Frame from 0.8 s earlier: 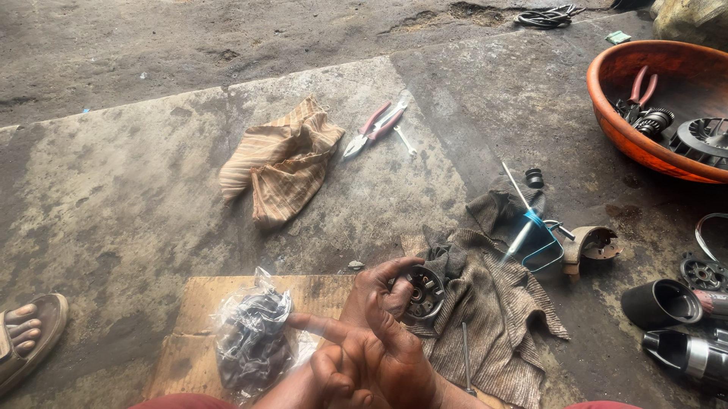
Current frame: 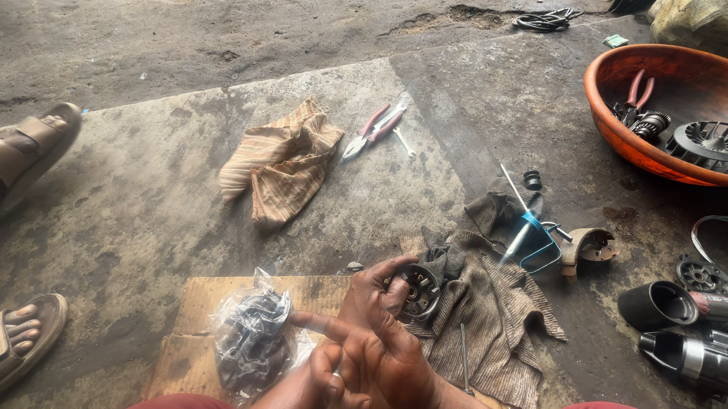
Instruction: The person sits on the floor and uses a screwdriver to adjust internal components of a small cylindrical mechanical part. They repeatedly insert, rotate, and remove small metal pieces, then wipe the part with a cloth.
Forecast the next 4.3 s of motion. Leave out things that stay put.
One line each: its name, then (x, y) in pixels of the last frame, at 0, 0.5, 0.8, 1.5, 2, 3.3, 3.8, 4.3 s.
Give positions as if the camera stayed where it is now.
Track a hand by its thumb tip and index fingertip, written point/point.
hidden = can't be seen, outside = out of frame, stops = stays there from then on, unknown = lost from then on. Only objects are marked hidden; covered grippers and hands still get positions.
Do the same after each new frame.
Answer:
round metal motor end housing: (416, 292) (374, 251) (375, 256) (376, 255) (380, 257) (404, 273) stops
small dark grey rag: (445, 265) (445, 265) (411, 278) (438, 276) (422, 288) (415, 285) (414, 287) hidden
left hand: (387, 290)/(398, 268) (358, 250)/(365, 229) (360, 250)/(367, 227) (362, 249)/(372, 226) (364, 251)/(374, 230) (396, 269)/(409, 256) (392, 271)/(406, 248) (383, 270)/(402, 250)
right hand: (380, 293)/(296, 323) (427, 272)/(438, 257) (436, 256)/(437, 262) (419, 251)/(433, 256) (415, 273)/(429, 257) (398, 278)/(399, 250) stops

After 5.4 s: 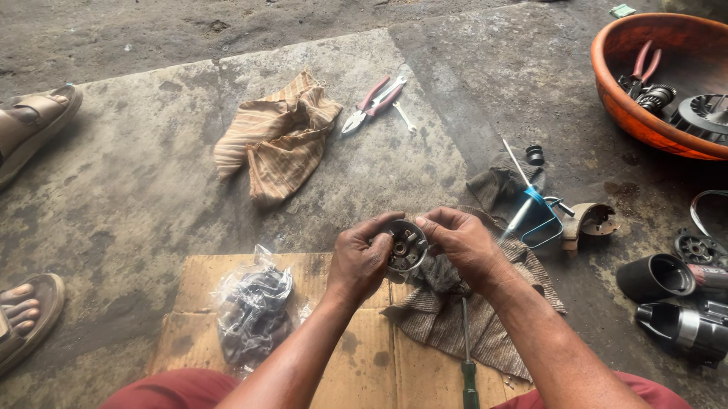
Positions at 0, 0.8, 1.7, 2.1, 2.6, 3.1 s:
round metal motor end housing: (403, 245) (402, 249) (379, 239) (427, 252) (405, 240) (432, 254)
left hand: (385, 235)/(400, 215) (389, 236)/(404, 220) (361, 231)/(372, 211) (412, 238)/(424, 218) (390, 229)/(403, 217) (411, 238)/(436, 223)
right hand: (419, 221)/(416, 231) (413, 210)/(402, 190) (455, 207)/(447, 204) (475, 213)/(467, 211) (453, 252)/(444, 252) (481, 222)/(475, 209)

